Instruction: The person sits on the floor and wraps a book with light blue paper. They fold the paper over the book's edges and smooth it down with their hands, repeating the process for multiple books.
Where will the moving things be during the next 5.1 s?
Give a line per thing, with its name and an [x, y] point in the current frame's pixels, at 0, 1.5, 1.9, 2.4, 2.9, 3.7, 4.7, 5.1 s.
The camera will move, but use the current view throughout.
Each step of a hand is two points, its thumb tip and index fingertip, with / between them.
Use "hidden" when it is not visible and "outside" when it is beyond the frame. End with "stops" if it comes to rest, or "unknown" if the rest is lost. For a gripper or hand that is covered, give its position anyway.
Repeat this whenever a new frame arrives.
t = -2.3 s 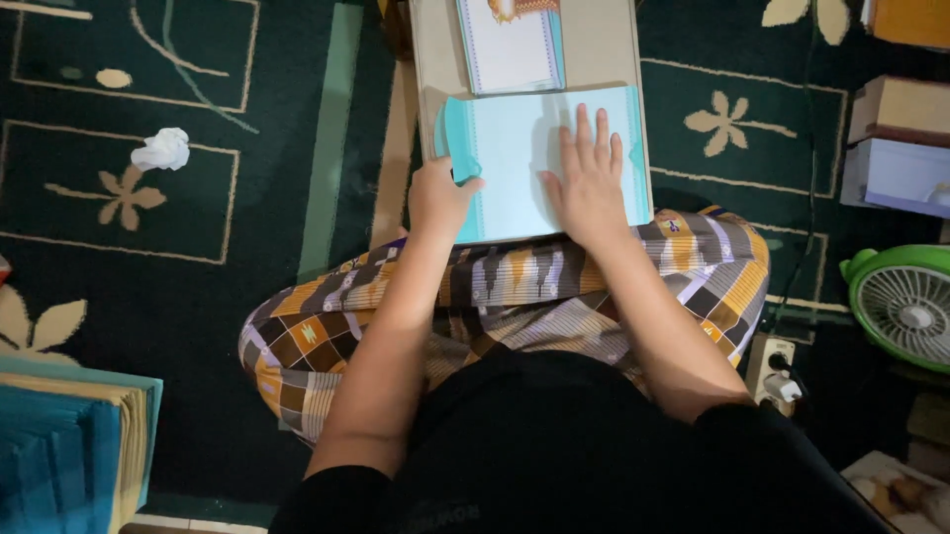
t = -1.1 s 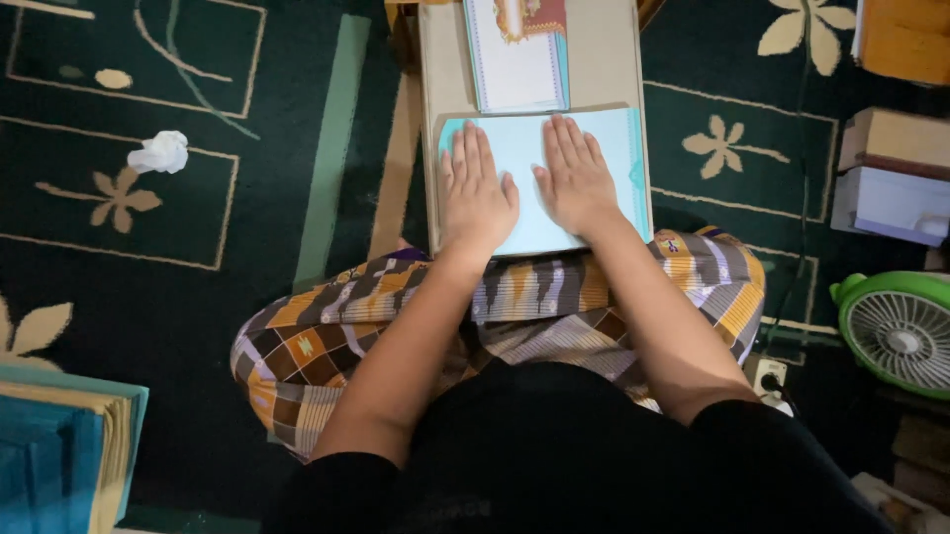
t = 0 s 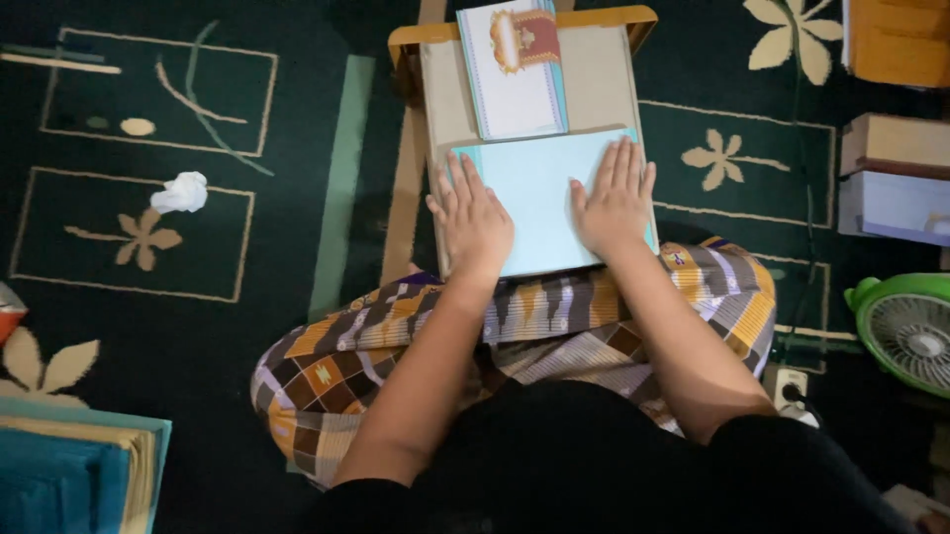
light blue folding invitation card: [546, 202] [624, 206] [624, 206] [624, 206] hidden hidden hidden hidden
light blue folding invitation card: [512, 70] [607, 175] [562, 206] [547, 203] [559, 191] [560, 204] [554, 207] [550, 206]
left hand: [488, 196]/[465, 161] [546, 192]/[551, 179] [523, 223]/[529, 213] [512, 188]/[467, 178] [489, 206]/[465, 226] [497, 213]/[471, 231] [493, 218]/[446, 189] [499, 201]/[497, 175]
right hand: [573, 183]/[613, 148] [632, 211]/[623, 200] [589, 236]/[623, 188] [592, 243]/[584, 225] [642, 220]/[645, 217] [638, 228]/[646, 220] [550, 208]/[555, 172] [546, 208]/[555, 171]

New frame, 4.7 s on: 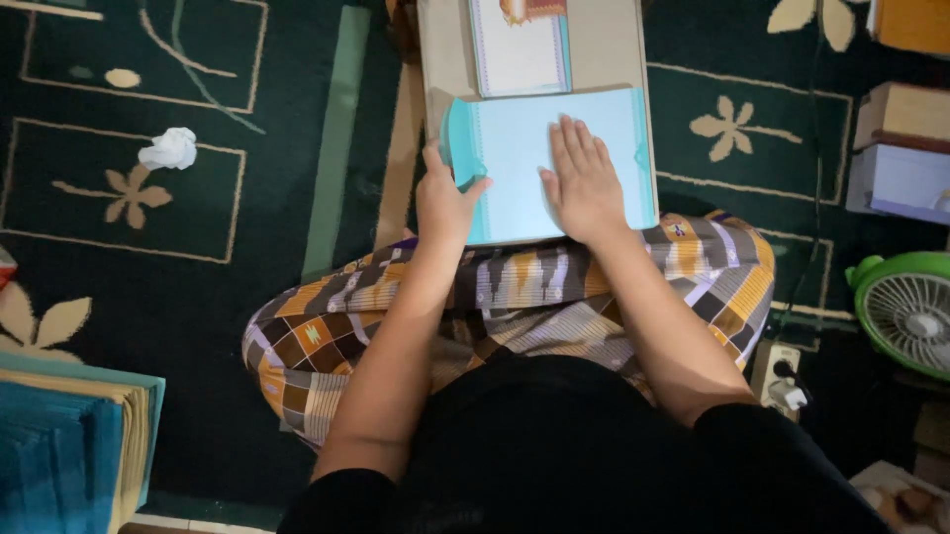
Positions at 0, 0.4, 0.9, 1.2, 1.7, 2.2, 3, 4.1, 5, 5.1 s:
light blue folding invitation card: [549, 166] [546, 165] [544, 165] [543, 166] [546, 167] [537, 168] [546, 168] [491, 171] hidden hidden
light blue folding invitation card: [520, 43] [520, 43] [520, 43] [520, 43] [520, 43] [504, 17] outside [616, 183] [563, 166] [564, 165]
left hand: [486, 177]/[438, 145] [493, 159]/[492, 131] [522, 168]/[494, 120] [503, 162]/[486, 121] [495, 157]/[478, 117] [491, 166]/[481, 118] [500, 164]/[487, 129] [552, 179]/[533, 152] [484, 187]/[461, 204] [484, 186]/[460, 203]
right hand: [546, 168]/[553, 131] [542, 168]/[554, 129] [539, 146]/[546, 107] [541, 169]/[549, 128] [513, 90]/[526, 76] [480, 48]/[519, 33] [599, 36]/[594, 37] [569, 197]/[590, 204] [629, 172]/[653, 166] [628, 170]/[655, 163]

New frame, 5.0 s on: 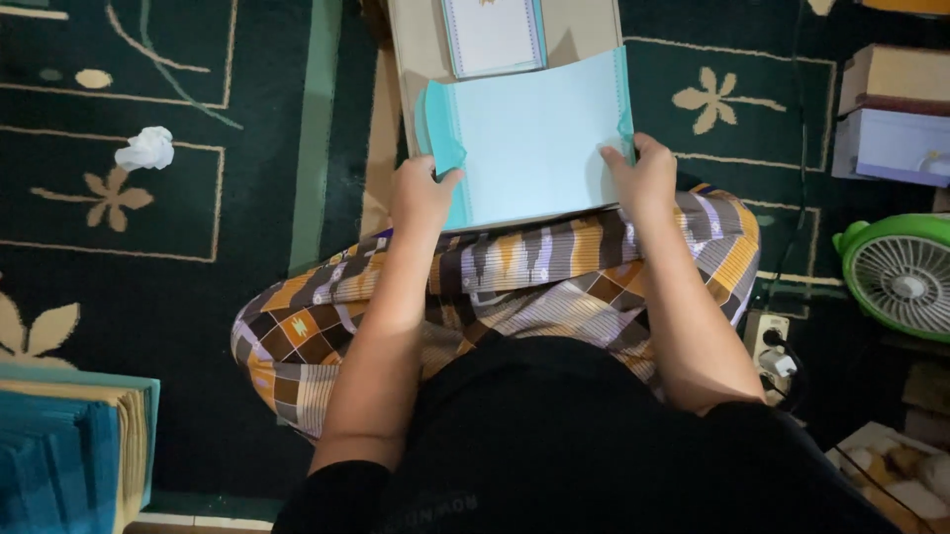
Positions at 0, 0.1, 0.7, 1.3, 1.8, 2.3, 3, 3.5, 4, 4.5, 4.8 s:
light blue folding invitation card: [530, 141] [531, 140] [522, 148] [512, 148] [515, 138] [505, 123] [504, 142] [480, 142] [456, 146] [505, 166] [505, 166]
light blue folding invitation card: [493, 34] [493, 34] [493, 34] [493, 34] [493, 34] [493, 34] [493, 34] outside outside [594, 89] [569, 136]
left hand: [460, 169]/[437, 188] [459, 169]/[436, 187] [459, 171]/[437, 173] [455, 170]/[435, 174] [478, 140]/[476, 138] [486, 140]/[453, 96] [487, 141]/[445, 98] [485, 142]/[437, 97] [484, 141]/[438, 98] [493, 134]/[481, 110] [505, 145]/[525, 149]
right hand: [608, 146]/[633, 139] [607, 145]/[634, 137] [604, 148]/[634, 137] [588, 146]/[625, 98] [528, 155]/[532, 115] [516, 134]/[523, 93] [555, 131]/[605, 92] [458, 38]/[487, 8] [510, 3]/[511, 3] [620, 132]/[618, 117] [587, 165]/[587, 150]

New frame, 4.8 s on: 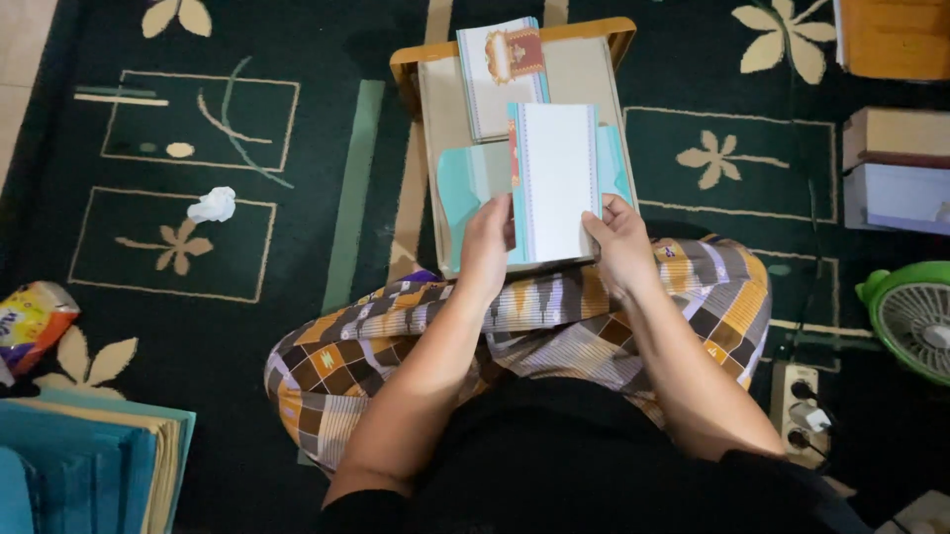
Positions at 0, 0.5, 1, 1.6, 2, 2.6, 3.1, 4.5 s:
light blue folding invitation card: [555, 182] [537, 195] [544, 166] [536, 192] [537, 192] [535, 197] stops
left hand: [507, 194]/[526, 199] [543, 222]/[545, 220] [473, 201]/[461, 208] [476, 220]/[457, 235] [478, 222]/[461, 228] [478, 227]/[457, 227] [477, 208]/[470, 181] [509, 201]/[491, 164]
right hand: [583, 212]/[583, 199] [552, 211]/[553, 191] [629, 184]/[631, 186] [613, 206]/[632, 200] [613, 207]/[635, 198] [537, 204]/[543, 171] [538, 206]/[542, 171] [532, 193]/[541, 156]

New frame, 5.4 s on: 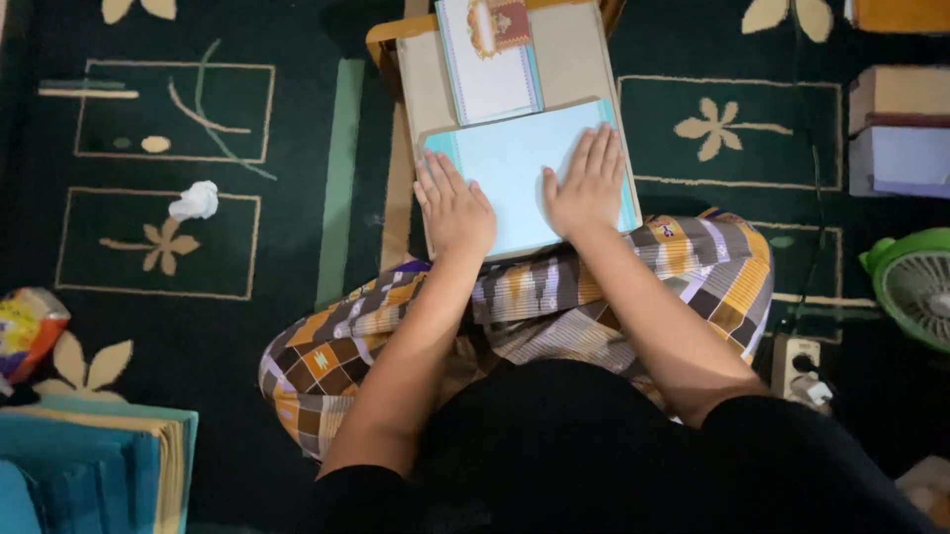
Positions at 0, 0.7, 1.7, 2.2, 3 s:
light blue folding invitation card: [528, 181] [528, 183] [504, 194] stops
light blue folding invitation card: [490, 58] [480, 54] [554, 143] [537, 110] [476, 58]
left hand: [473, 185]/[442, 157] [480, 186]/[454, 151] [516, 179]/[517, 168] [482, 186]/[470, 158] [486, 202]/[494, 194]
right hand: [545, 170]/[589, 135] [454, 86]/[477, 63] [615, 167]/[606, 179] [604, 138]/[606, 137] [486, 110]/[520, 76]

